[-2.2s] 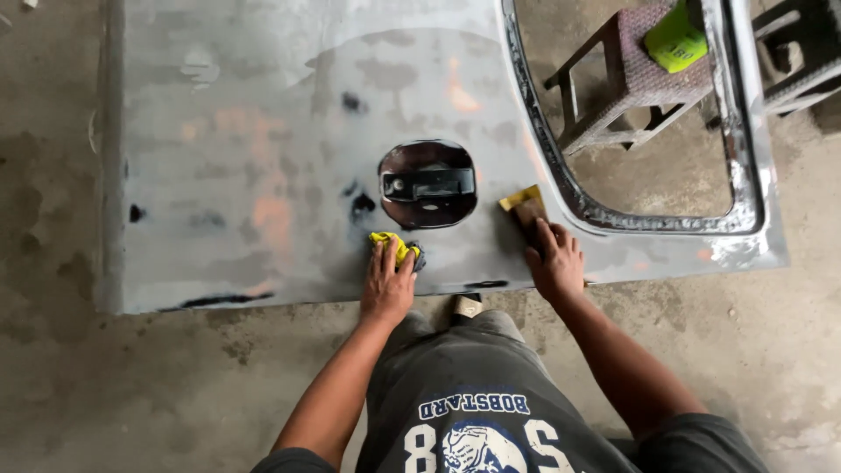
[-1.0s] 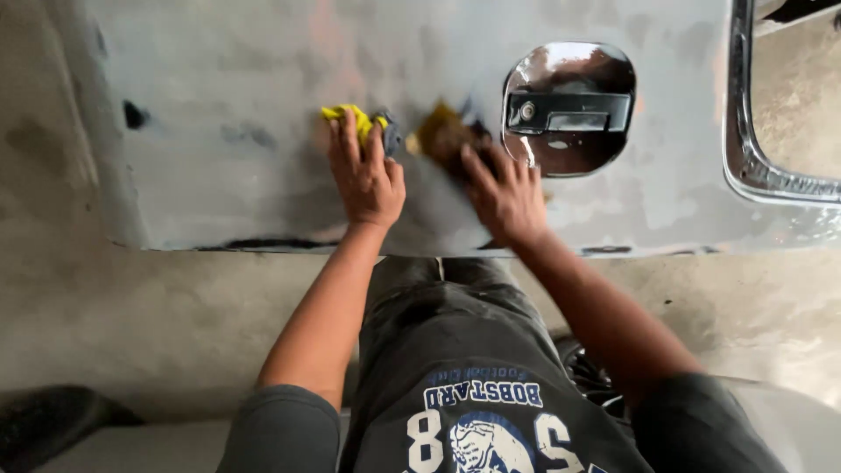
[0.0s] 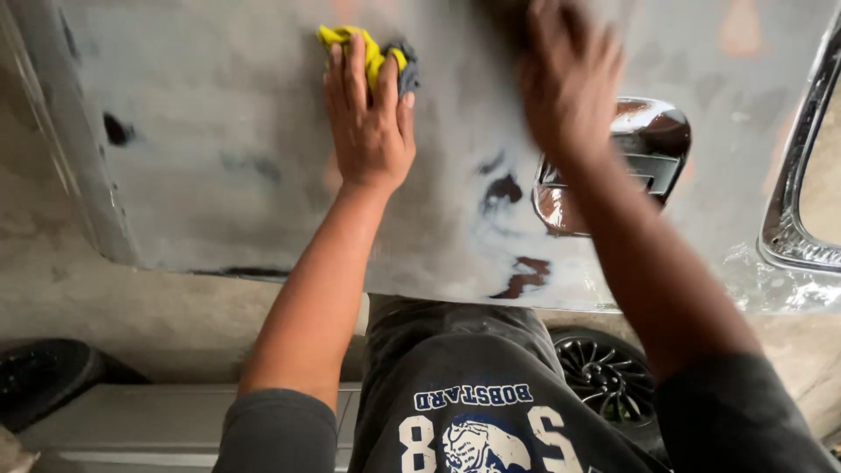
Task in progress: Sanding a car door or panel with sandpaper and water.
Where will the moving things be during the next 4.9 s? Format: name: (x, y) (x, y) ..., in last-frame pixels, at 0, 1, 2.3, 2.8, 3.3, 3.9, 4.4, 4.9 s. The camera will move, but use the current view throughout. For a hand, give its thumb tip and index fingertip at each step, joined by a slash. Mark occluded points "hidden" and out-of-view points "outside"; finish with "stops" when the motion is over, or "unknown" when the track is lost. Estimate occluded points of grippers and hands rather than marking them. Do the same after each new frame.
brown sanding block with yellow sandpaper: (519, 20) (554, 59) (521, 113) (631, 41) (578, 217) (685, 227) (652, 213) (500, 201)
yellow and gray rag: (369, 60) hidden (426, 157) (436, 166) (486, 188) (478, 200) (437, 171) (402, 155)
right hand: (534, 68)/(543, 9) (556, 130)/(575, 70) (528, 169)/(538, 113) (587, 109)/(643, 49) (584, 257)/(593, 215) (657, 266)/(696, 235) (620, 254)/(644, 223) (513, 234)/(517, 194)

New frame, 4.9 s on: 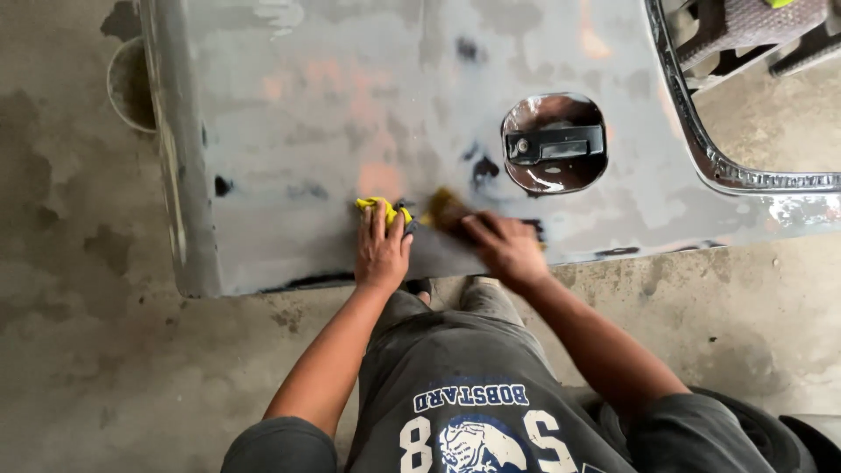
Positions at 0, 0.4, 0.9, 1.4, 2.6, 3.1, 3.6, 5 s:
brown sanding block with yellow sandpaper: (465, 223) (442, 222) (437, 190) (452, 119) (441, 118) (438, 156) (397, 241) (596, 183)
yellow and gray rag: (386, 214) (388, 215) (385, 216) (384, 217) (366, 228) (361, 228) (296, 159) (535, 208)
left hand: (411, 237)/(400, 211) (407, 245)/(401, 218) (400, 247)/(396, 220) (401, 246)/(395, 221) (392, 241)/(373, 221) (390, 244)/(369, 220) (332, 177)/(312, 148) (537, 241)/(545, 214)
right hand: (484, 246)/(474, 212) (457, 252)/(453, 218) (457, 226)/(452, 189) (462, 166)/(459, 124) (461, 152)/(444, 114) (468, 187)/(451, 161) (423, 269)/(406, 235) (591, 219)/(606, 186)

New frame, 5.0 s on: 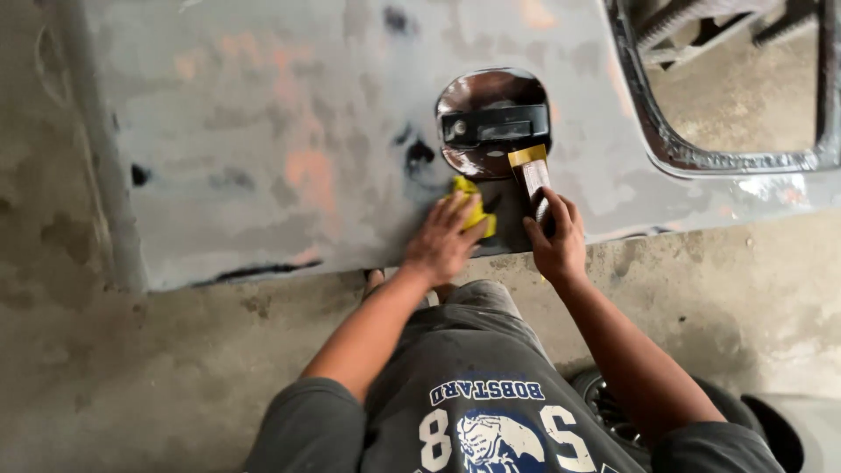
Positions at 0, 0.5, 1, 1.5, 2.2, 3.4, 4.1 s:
brown sanding block with yellow sandpaper: (536, 188) (456, 199) (388, 180) (329, 215) (330, 209) (267, 177) (196, 135)
yellow and gray rag: (473, 210) (306, 221) (366, 215) (390, 216) (376, 211) (384, 191) (376, 190)
left hand: (475, 244)/(483, 217) (347, 231)/(324, 212) (366, 247)/(358, 222) (337, 229)/(327, 181) (308, 242)/(315, 207) (253, 219)/(253, 189) (234, 170)/(209, 139)
right hand: (529, 225)/(545, 192) (468, 235)/(472, 197) (402, 215)/(401, 177) (335, 227)/(315, 209) (372, 247)/(373, 214) (382, 218)/(385, 188) (373, 221)/(377, 189)

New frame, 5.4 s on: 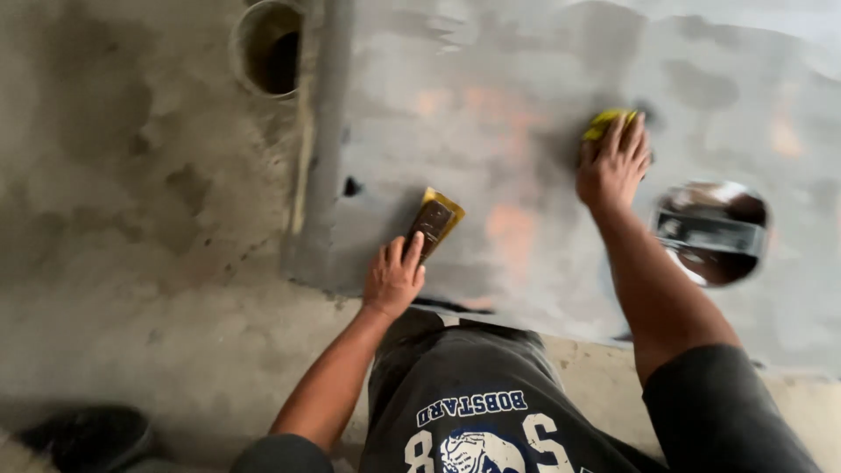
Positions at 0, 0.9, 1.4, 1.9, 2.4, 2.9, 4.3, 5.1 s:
brown sanding block with yellow sandpaper: (428, 229) (343, 222) (374, 203) (383, 208) (448, 240) (487, 291) (479, 226) (543, 352)
yellow and gray rag: (615, 129) (543, 140) (534, 272) (606, 289) (592, 289) (593, 288) (615, 298) (629, 307)
left hand: (422, 268)/(420, 233) (354, 258)/(334, 224) (378, 246)/(369, 212) (396, 255)/(397, 225) (448, 283)/(444, 257) (455, 316)/(469, 294) (479, 270)/(476, 240) (504, 341)/(534, 328)
right hand: (583, 147)/(612, 116) (511, 182)/(534, 152) (529, 304)/(542, 276) (578, 309)/(609, 293) (571, 318)/(591, 288) (577, 318)/(591, 285) (598, 318)/(629, 297) (614, 326)/(643, 306)

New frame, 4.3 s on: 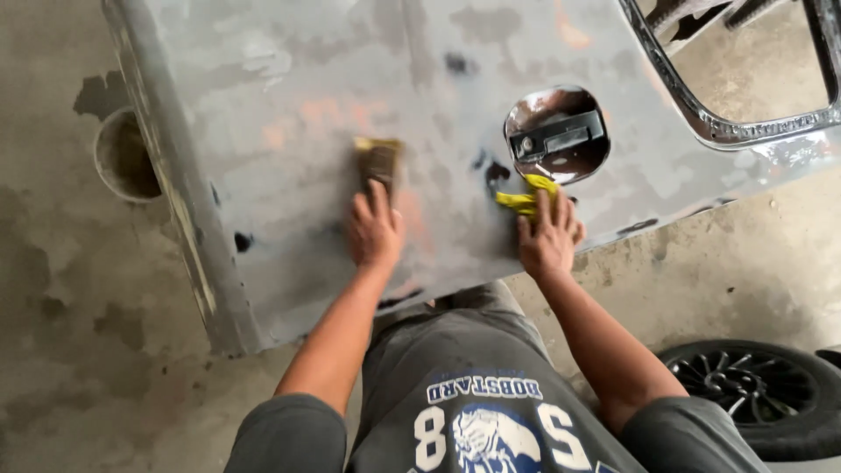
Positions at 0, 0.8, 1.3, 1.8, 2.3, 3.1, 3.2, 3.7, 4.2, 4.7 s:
brown sanding block with yellow sandpaper: (378, 173) (480, 269) (489, 256) (478, 235) (423, 185) (419, 219) (346, 202) (310, 234) (352, 210) (279, 198)
yellow and gray rag: (528, 197) (544, 201) (544, 199) (532, 204) (514, 209) (517, 186) (507, 179) (396, 135) (488, 166) (509, 164)
left hand: (396, 215)/(379, 186) (443, 273)/(463, 250) (454, 276)/(475, 251) (445, 260)/(461, 233) (417, 228)/(410, 196) (399, 256)/(400, 231) (365, 243)/(348, 216) (333, 267)/(304, 244) (361, 251)/(348, 224) (299, 229)/(276, 206)
right hand: (519, 221)/(540, 192) (538, 223)/(557, 196) (538, 225)/(554, 197) (531, 232)/(533, 202) (521, 233)/(518, 203) (509, 201)/(515, 174) (493, 199)/(502, 166) (394, 176)/(386, 145) (481, 200)/(482, 170) (494, 190)/(508, 162)

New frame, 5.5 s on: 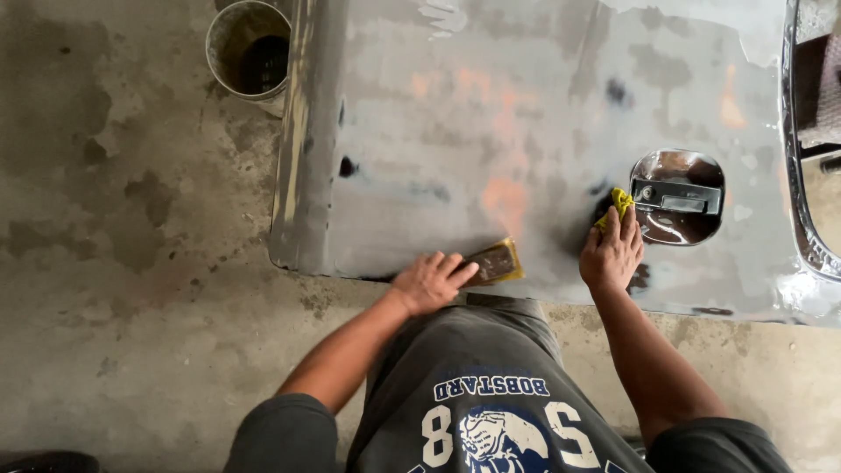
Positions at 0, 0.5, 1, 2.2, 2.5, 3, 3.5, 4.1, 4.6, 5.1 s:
brown sanding block with yellow sandpaper: (484, 267) (455, 229) (366, 211) (391, 261) (329, 234) (353, 260) (407, 265) (419, 246) (477, 265) (334, 226)
yellow and gray rag: (615, 209) (617, 207) (618, 209) (484, 222) (489, 219) (490, 218) (484, 220) (527, 227) (535, 230) (575, 166)
left hand: (451, 274)/(463, 253) (429, 262)/(434, 234) (378, 245)/(361, 218) (386, 298)/(375, 270) (349, 261)/(340, 261) (364, 301)/(350, 272) (398, 306)/(388, 279) (406, 287)/(400, 257) (447, 291)/(451, 263) (351, 259)/(322, 233)
right hand: (593, 230)/(614, 207) (595, 229)/(616, 206) (595, 229)/(616, 207) (480, 247)/(477, 219) (486, 247)/(482, 218) (486, 245)/(481, 216) (490, 249)/(484, 222) (527, 255)/(520, 227) (532, 255)/(530, 225) (549, 183)/(569, 159)

